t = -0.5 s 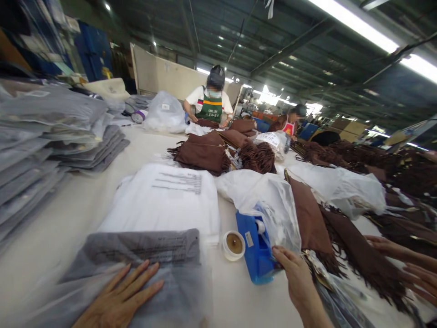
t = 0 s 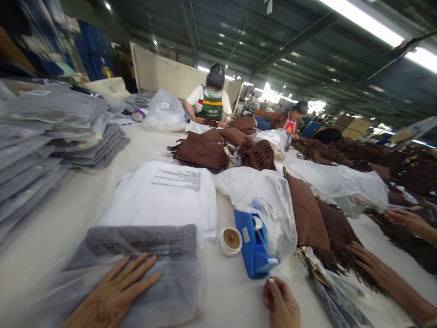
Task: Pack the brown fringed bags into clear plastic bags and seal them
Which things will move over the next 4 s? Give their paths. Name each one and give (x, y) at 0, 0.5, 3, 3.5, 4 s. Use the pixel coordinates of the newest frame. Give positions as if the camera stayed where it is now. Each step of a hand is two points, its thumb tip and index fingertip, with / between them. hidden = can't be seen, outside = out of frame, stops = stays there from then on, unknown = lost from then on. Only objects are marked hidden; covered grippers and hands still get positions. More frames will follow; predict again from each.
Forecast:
brown bag packed in clear plastic: (133, 273) (138, 281) hidden hidden (145, 266)
right hand: (275, 282)/(271, 287) (171, 307)/(178, 318) (273, 247)/(272, 255) (273, 282)/(270, 285) unknown

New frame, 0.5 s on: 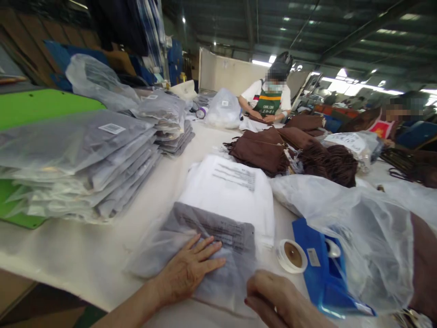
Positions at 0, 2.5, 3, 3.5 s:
brown bag packed in clear plastic: (205, 257) hidden hidden (208, 246)
right hand: (249, 300)/(254, 313) (364, 288)/(358, 296) outside/(344, 327) unknown

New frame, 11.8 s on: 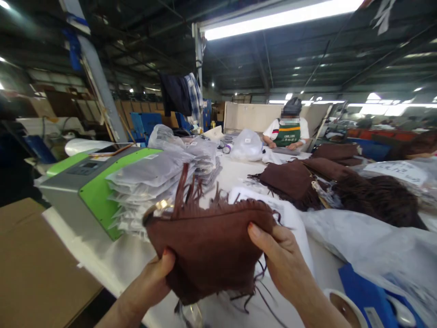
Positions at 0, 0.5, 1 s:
brown fringed bag: (212, 248) (277, 254) (245, 304)
left hand: (179, 234)/(191, 232) (234, 280)/(246, 235) (238, 320)/(250, 291)

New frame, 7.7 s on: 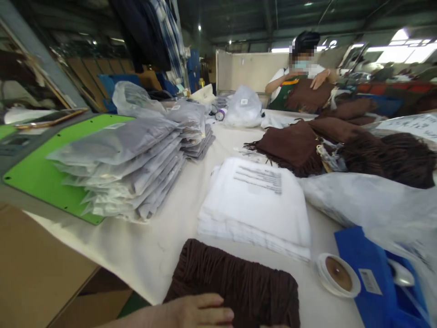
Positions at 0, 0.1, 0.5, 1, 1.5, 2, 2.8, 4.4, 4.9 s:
brown fringed bag: hidden (237, 289) (229, 281) (229, 281) (229, 281) (229, 281) (229, 281) (229, 281) (233, 291)
small clear packet with dark contents: hidden hidden hidden hidden hidden hidden hidden (237, 300) (231, 284)
large translucent plastic sack: (386, 210) (386, 210) (386, 210) (386, 210) (386, 210) (409, 219) (415, 237) hidden (374, 208)

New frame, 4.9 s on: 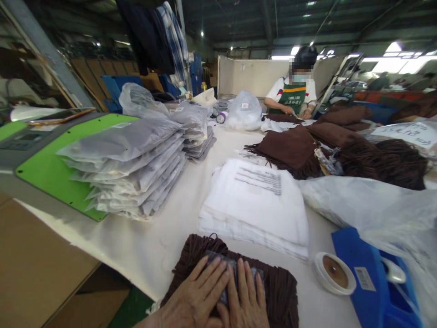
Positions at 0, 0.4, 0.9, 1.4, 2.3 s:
brown fringed bag: (232, 290) (232, 273) (217, 248) stops
small clear packet with dark contents: (232, 281) (238, 273) (216, 253) stops
left hand: (218, 310)/(229, 276) (211, 267)/(222, 257) (232, 206)/(232, 205) (233, 197)/(233, 200) (198, 196)/(201, 199)

